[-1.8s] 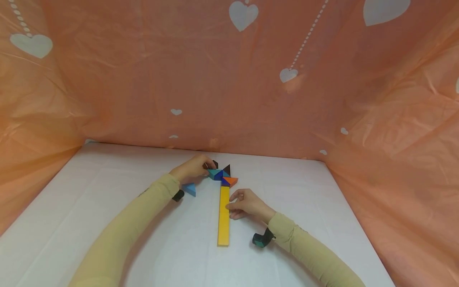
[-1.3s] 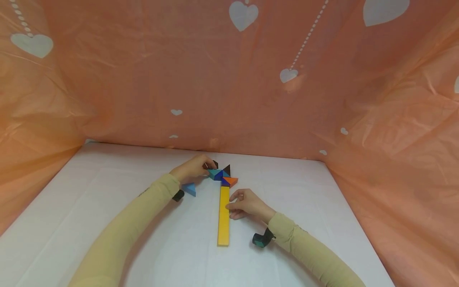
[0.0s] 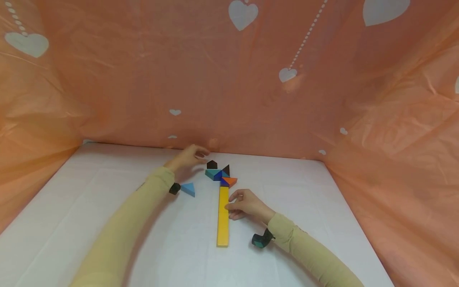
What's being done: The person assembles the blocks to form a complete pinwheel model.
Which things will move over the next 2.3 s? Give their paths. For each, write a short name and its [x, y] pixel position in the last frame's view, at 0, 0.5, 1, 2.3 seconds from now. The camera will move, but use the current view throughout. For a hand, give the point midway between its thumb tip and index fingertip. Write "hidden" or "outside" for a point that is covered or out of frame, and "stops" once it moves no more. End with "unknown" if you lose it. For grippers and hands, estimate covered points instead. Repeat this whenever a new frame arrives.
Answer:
dark brown block: [212, 164] [212, 164] [213, 164] [203, 163]

